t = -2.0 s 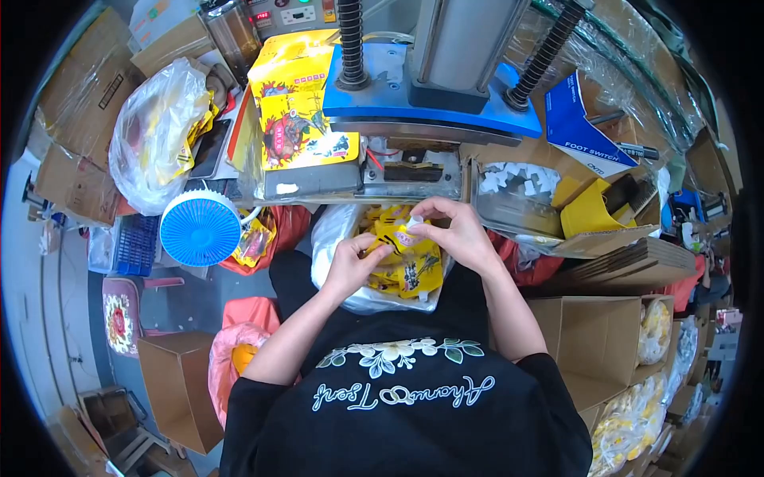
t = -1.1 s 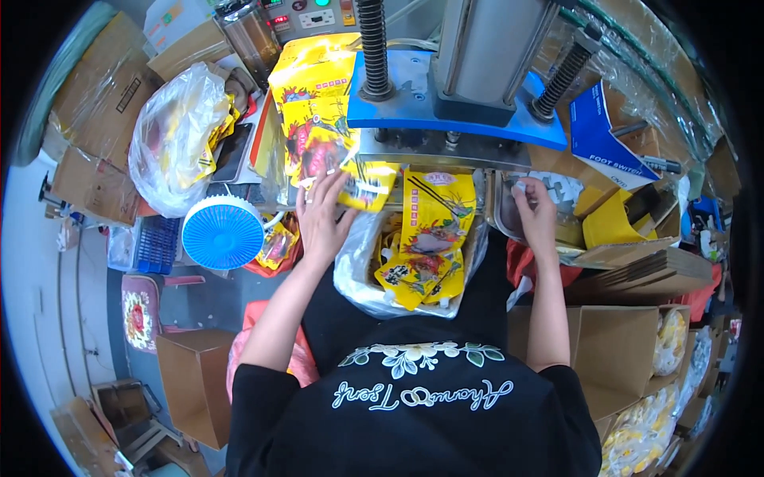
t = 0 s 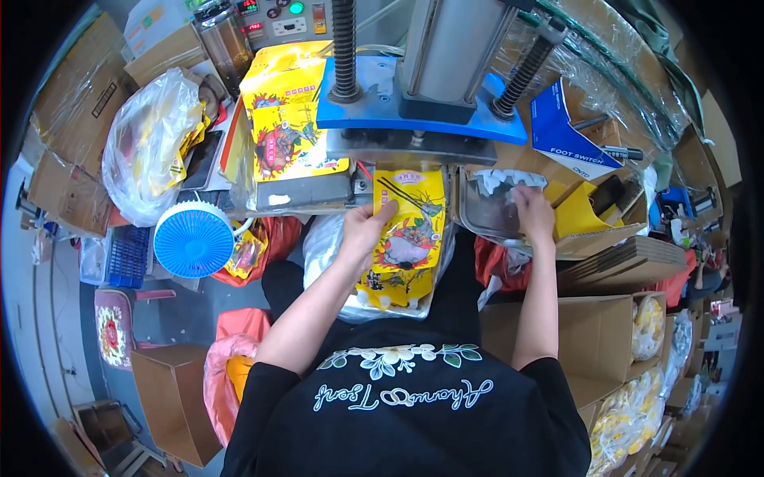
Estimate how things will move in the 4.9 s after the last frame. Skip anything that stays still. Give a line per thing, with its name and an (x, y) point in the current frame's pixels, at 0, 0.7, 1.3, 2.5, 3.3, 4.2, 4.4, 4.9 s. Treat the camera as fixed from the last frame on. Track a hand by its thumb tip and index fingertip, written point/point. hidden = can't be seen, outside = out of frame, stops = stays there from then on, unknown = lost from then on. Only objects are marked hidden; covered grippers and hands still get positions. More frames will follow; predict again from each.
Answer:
yellow printed pouch: (300, 150) (328, 196) (397, 235) hidden hidden hidden hidden hidden
yellow printed pouch: hidden hidden (299, 154) (390, 243) (406, 209) (406, 209) hidden hidden
yellow printed pouch: hidden hidden hidden (297, 147) (297, 147) (353, 210) (390, 247) (410, 219)
white plastic spout: hidden (486, 191) (405, 182) hidden hidden hidden hidden hidden
white plastic spout: hidden hidden hidden hidden hidden (470, 195) (417, 234) (407, 162)
left hand: (394, 201)/(401, 208) (330, 215)/(330, 210) (394, 224)/(393, 231) (378, 252)/(376, 251) (343, 153)/(339, 152) (341, 228)/(337, 219) (379, 255)/(375, 252) (396, 202)/(403, 209)
right hand: (514, 192)/(518, 186) (489, 196)/(489, 185) (451, 195)/(452, 177) (412, 234)/(412, 219) (507, 184)/(519, 177) (472, 204)/(475, 194) (428, 235)/(428, 220) (504, 184)/(512, 172)

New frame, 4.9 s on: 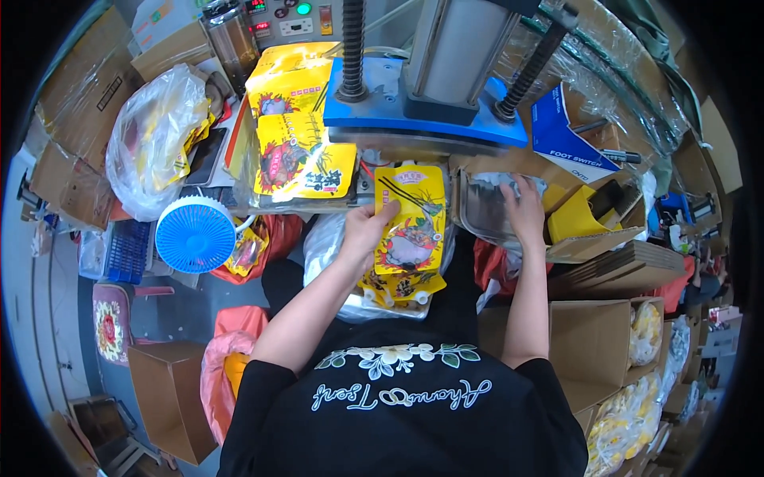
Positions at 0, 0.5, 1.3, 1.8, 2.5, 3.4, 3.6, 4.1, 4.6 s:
yellow printed pouch: (304, 169) (306, 177) (393, 248) (407, 222) (407, 218) hidden hidden hidden hidden
yellow printed pouch: hidden hidden (304, 165) (304, 165) (327, 188) (300, 179) (293, 179) (390, 247) (401, 226)
white plastic spout: hidden (507, 199) (418, 232) (408, 165) hidden hidden hidden hidden hidden
white plastic spout: hidden hidden hidden hidden (498, 198) hidden hidden (422, 230) (404, 167)
left hand: (396, 202)/(403, 210) (328, 213)/(315, 181) (377, 255)/(375, 249) (399, 202)/(404, 212) (322, 213)/(318, 201) (311, 208)/(313, 191) (300, 204)/(299, 192) (374, 254)/(374, 247) (393, 204)/(397, 211)
right hand: (503, 187)/(511, 176) (507, 205)/(507, 189) (421, 246)/(420, 228) (494, 189)/(502, 173) (505, 198)/(499, 191) (392, 257)/(391, 246) (407, 258)/(402, 251) (429, 234)/(417, 208) (484, 187)/(489, 175)

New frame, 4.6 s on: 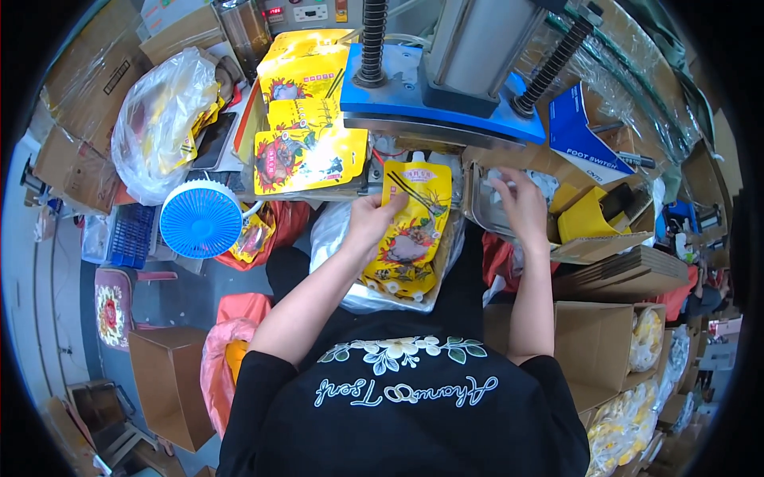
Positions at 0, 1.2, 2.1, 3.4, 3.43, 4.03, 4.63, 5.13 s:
yellow printed pouch: (309, 159) (407, 244) (418, 198) hidden hidden hidden hidden hidden
yellow printed pouch: hidden (318, 149) (315, 149) (413, 211) (412, 208) (412, 208) hidden hidden
yellow printed pouch: hidden hidden hidden (312, 151) (312, 151) (367, 199) (408, 225) (413, 204)
white plastic spout: (493, 178) (429, 224) hidden hidden hidden hidden hidden hidden
white plastic spout: hidden hidden hidden hidden hidden (483, 188) (422, 174) hidden
left hand: (405, 194)/(408, 202) (392, 249)/(390, 246) (358, 166)/(340, 147) (402, 188)/(405, 194) (395, 183)/(395, 186) (356, 216)/(355, 210) (403, 213)/(403, 219) (367, 171)/(359, 162)
right hand: (497, 183)/(502, 171) (431, 230)/(428, 217) (488, 184)/(490, 184) (510, 197)/(516, 187) (510, 196)/(516, 184) (484, 200)/(484, 178) (474, 195)/(475, 178) (506, 192)/(512, 184)

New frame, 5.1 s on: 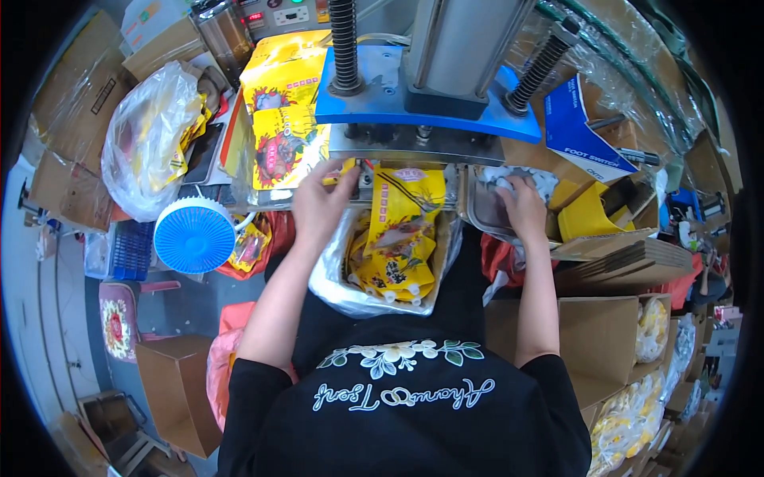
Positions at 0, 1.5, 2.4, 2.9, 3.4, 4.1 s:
yellow printed pouch: hidden (304, 154) (404, 226) (407, 213) (407, 213) hidden
yellow printed pouch: hidden hidden (302, 152) (302, 152) (347, 200) (412, 216)
white plastic spout: hidden (501, 191) (416, 180) hidden hidden hidden
white plastic spout: hidden hidden hidden hidden (475, 192) (413, 159)
left hand: (356, 178)/(348, 168) (343, 177)/(322, 152) (397, 226)/(396, 233) (384, 186)/(378, 184) (337, 218)/(337, 213) (399, 196)/(405, 205)
right hand: (504, 189)/(509, 181) (503, 198)/(504, 187) (458, 199)/(456, 182) (500, 193)/(503, 183) (473, 198)/(473, 186) (506, 179)/(512, 172)

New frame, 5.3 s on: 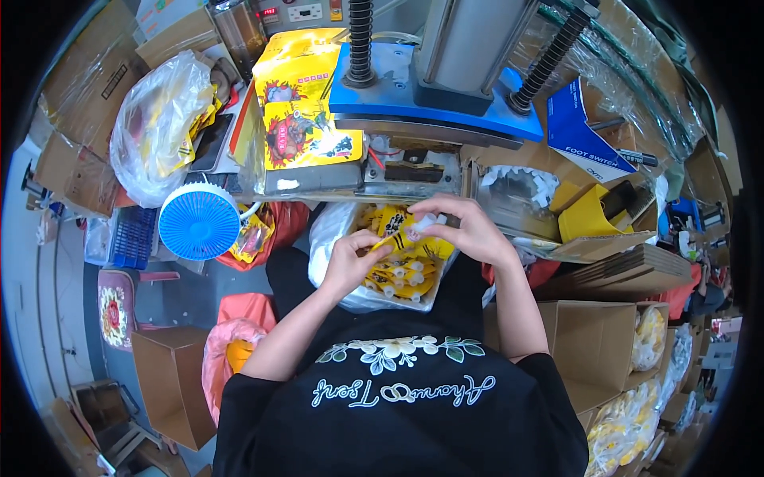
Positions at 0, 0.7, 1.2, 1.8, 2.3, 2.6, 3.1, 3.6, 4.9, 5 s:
yellow printed pouch: (400, 236) (418, 233) (416, 208) (416, 202) hidden hidden hidden hidden hidden hidden
yellow printed pouch: (313, 140) (313, 140) (313, 140) (322, 169) (401, 238) (410, 212) (410, 206) (410, 206) hidden hidden
yellow printed pouch: hidden hidden hidden hidden (310, 140) (310, 140) (310, 140) (319, 150) (409, 204) (409, 204)
white plastic spout: (424, 224) (447, 210) (418, 153) hidden hidden hidden hidden hidden hidden hidden
white plastic spout: hidden hidden hidden (496, 185) (419, 225) (414, 158) hidden hidden hidden hidden
left hand: (387, 250)/(386, 245) (395, 230)/(390, 227) (406, 194)/(410, 202) (326, 195)/(318, 179) (383, 246)/(383, 242) (396, 198)/(399, 207) (354, 165)/(344, 150) (319, 178)/(318, 170) (387, 182)/(388, 182) (362, 167)/(350, 149)
right hand: (428, 229)/(416, 207) (449, 213)/(443, 197) (495, 175)/(495, 172) (495, 186)/(494, 175) (422, 230)/(416, 217) (500, 182)/(507, 170) (508, 179)/(520, 164) (508, 191)/(507, 177) (483, 186)/(486, 172) (491, 180)/(493, 170)

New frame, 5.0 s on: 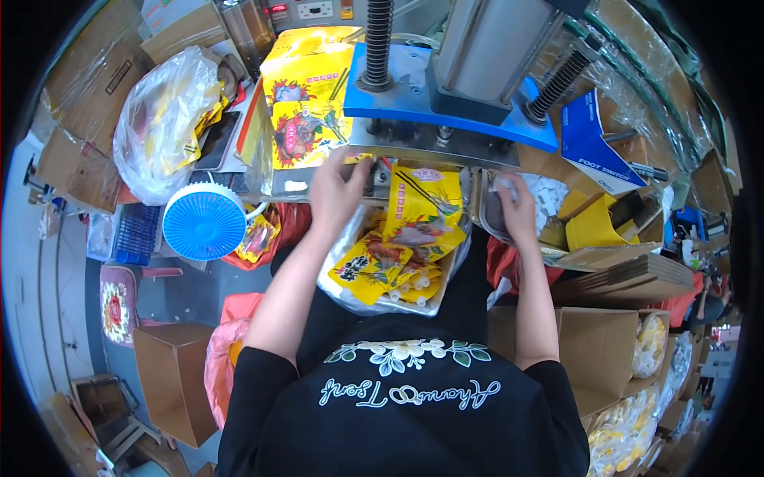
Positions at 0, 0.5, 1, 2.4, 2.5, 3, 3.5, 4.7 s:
yellow printed pouch: (313, 136) (356, 200) (418, 223) hidden hidden hidden hidden hidden
yellow printed pouch: hidden (318, 138) (318, 138) (411, 253) (420, 241) (414, 217) (414, 217) hidden
yellow printed pouch: hidden hidden hidden (322, 143) (322, 143) (322, 143) (343, 169) (423, 222)
white plastic spout: hidden (488, 195) (434, 189) hidden hidden hidden hidden hidden
white plastic spout: hidden (509, 199) (473, 199) (428, 238) (432, 224) hidden hidden hidden
white plastic spout: hidden hidden hidden hidden hidden (487, 191) (488, 202) (426, 164)
left hand: (371, 171)/(360, 152) (355, 215)/(352, 207) (403, 230)/(401, 237) (387, 259)/(386, 253) (393, 250)/(390, 250) (378, 191)/(383, 193) (317, 195)/(311, 175) (407, 207)/(410, 215)
right hand: (500, 186)/(502, 176) (494, 201)/(493, 188) (453, 204)/(449, 189) (428, 242)/(425, 233) (433, 230)/(428, 216) (497, 184)/(492, 176) (499, 196)/(487, 187) (495, 214)/(497, 199)

